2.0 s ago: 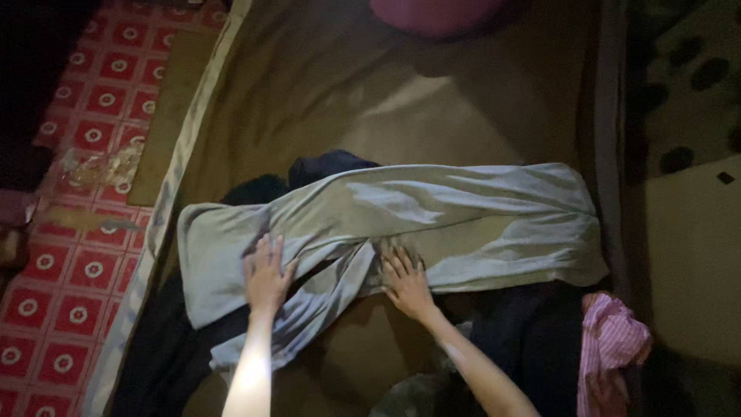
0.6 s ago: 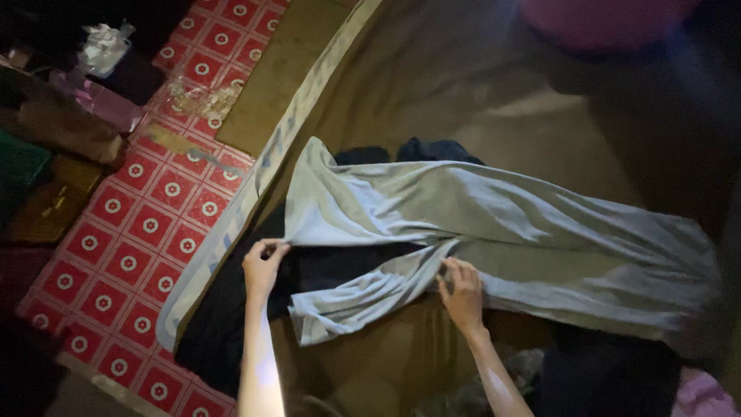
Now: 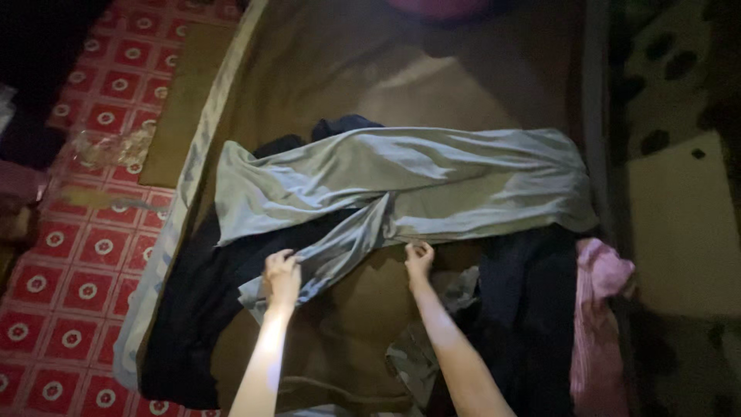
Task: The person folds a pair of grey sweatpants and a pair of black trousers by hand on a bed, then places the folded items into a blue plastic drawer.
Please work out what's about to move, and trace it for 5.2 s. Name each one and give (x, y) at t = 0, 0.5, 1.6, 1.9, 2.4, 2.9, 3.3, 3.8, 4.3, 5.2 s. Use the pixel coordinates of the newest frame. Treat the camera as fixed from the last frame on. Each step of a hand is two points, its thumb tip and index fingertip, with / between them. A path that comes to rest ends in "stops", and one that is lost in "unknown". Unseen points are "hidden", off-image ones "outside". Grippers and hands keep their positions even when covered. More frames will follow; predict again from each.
grey sweatpants: (405, 188) (413, 195) (421, 223) (423, 218) (407, 230) (404, 232) (410, 240) (394, 215) (394, 215) (399, 165)
left hand: (300, 268)/(301, 261) (265, 239)/(262, 239) (301, 321)/(299, 316) (305, 338)/(299, 314) (298, 355)/(289, 342) (277, 377)/(277, 370) (283, 392)/(279, 398) (279, 363)/(251, 353) (237, 230)/(234, 231) (508, 196)/(508, 192)
right hand: (408, 240)/(421, 238) (447, 239)/(444, 244) (286, 241)/(283, 232) (298, 268)/(283, 262) (295, 256)/(285, 252) (255, 241)/(247, 246) (254, 236)/(247, 238) (326, 285)/(313, 270) (508, 212)/(511, 200) (550, 177)/(540, 177)

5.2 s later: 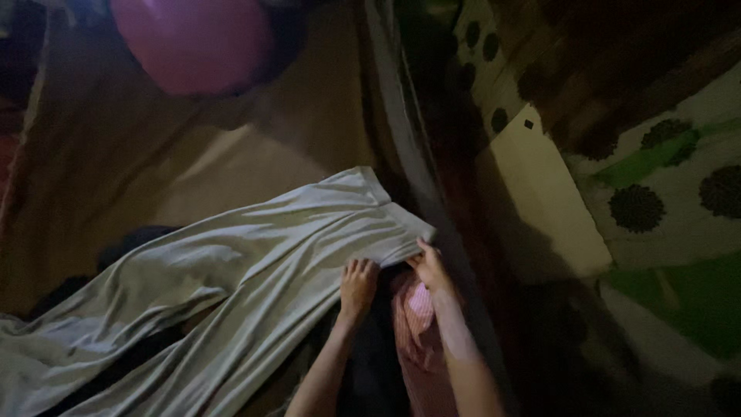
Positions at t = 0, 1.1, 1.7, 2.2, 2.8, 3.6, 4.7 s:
grey sweatpants: (237, 284) (242, 256) (244, 261) (211, 283) (255, 290) (220, 314) (229, 315)
left hand: (376, 271)/(375, 266) (334, 220)/(329, 214) (326, 180)/(328, 175) (288, 247)/(281, 239) (217, 404)/(208, 387) (32, 373)/(26, 365) (101, 394)/(98, 384)
right hand: (418, 235)/(413, 235) (402, 194)/(403, 189) (397, 181)/(405, 183) (341, 209)/(335, 201) (272, 322)/(263, 320) (234, 255)/(235, 249) (105, 355)/(115, 330)

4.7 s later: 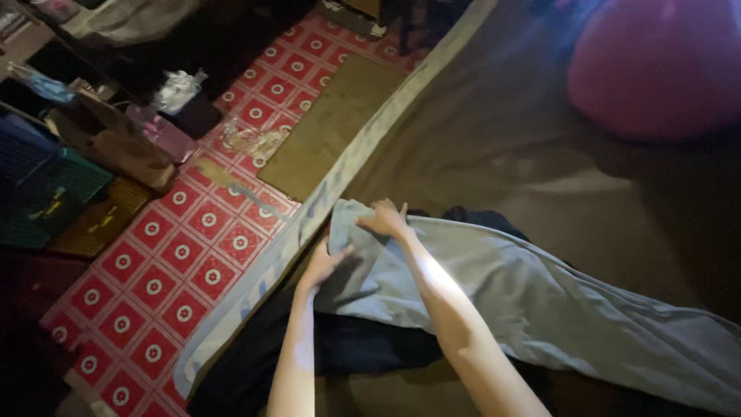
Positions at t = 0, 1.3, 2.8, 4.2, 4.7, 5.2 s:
grey sweatpants: (492, 284) (414, 269) (374, 264) (372, 282) (354, 281) (343, 291)
left hand: (351, 249)/(345, 236) (389, 296)/(389, 267) (429, 273)/(422, 260) (532, 369)/(509, 346) (414, 313)/(418, 315) (387, 331)/(376, 327)
right hand: (359, 219)/(371, 205) (530, 282)/(550, 267) (499, 299)/(518, 282) (537, 260)/(537, 260) (463, 233)/(464, 228) (381, 256)/(382, 242)

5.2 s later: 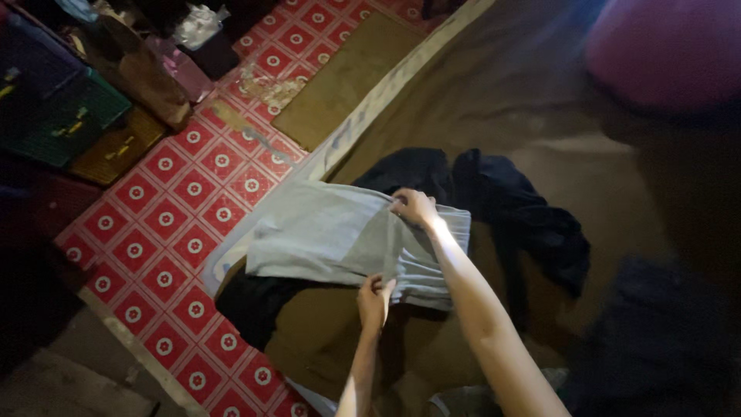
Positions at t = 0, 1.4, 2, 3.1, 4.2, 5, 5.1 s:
grey sweatpants: (353, 240) (467, 253) (430, 238) (428, 235) (430, 237) (434, 238) (434, 244)
left hand: (393, 281)/(382, 278) (533, 314)/(519, 282) (404, 245)/(387, 224) (382, 259)/(388, 255) (379, 276)/(383, 274) (427, 233)/(420, 201) (427, 230)/(397, 197)
right hand: (393, 209)/(395, 196) (554, 271)/(546, 265) (423, 257)/(435, 233) (428, 277)/(432, 270) (431, 299)/(437, 297) (444, 252)/(467, 229) (462, 276)/(492, 265)

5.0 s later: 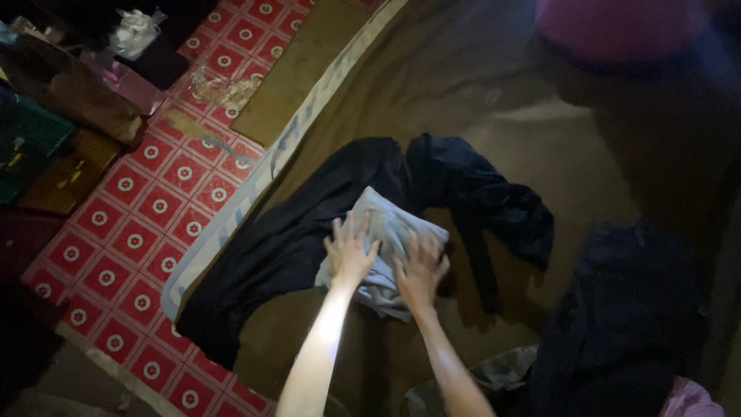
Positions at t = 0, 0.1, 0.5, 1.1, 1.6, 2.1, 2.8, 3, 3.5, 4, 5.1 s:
grey sweatpants: (384, 249) (387, 254) (385, 254) (399, 275) (404, 289) (400, 305) outside outside outside outside outside
left hand: (377, 245)/(364, 214) (376, 242)/(340, 213) (374, 250)/(339, 238) (343, 306)/(373, 293) (380, 307)/(370, 296) (382, 297)/(377, 293) outside outside outside outside outside
right hand: (397, 261)/(414, 235) (420, 282)/(449, 265) (401, 270)/(397, 263) (415, 282)/(404, 282) (429, 305)/(420, 307) (412, 295)/(411, 286) outside/(295, 381) outside outside outside outside

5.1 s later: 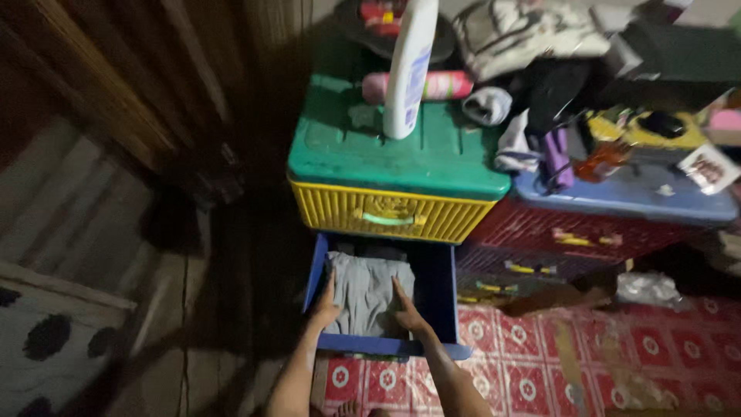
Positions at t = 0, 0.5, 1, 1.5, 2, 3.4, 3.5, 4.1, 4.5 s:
grey sweatpants: (368, 295) (367, 300) (375, 266) hidden hidden hidden hidden hidden hidden
left hand: (346, 289)/(329, 255) (347, 309)/(366, 284) (441, 291)/(447, 282) outside outside outside outside outside outside
right hand: (385, 303)/(389, 266) (373, 316)/(391, 285) (438, 307)/(446, 293) outside outside outside outside outside outside

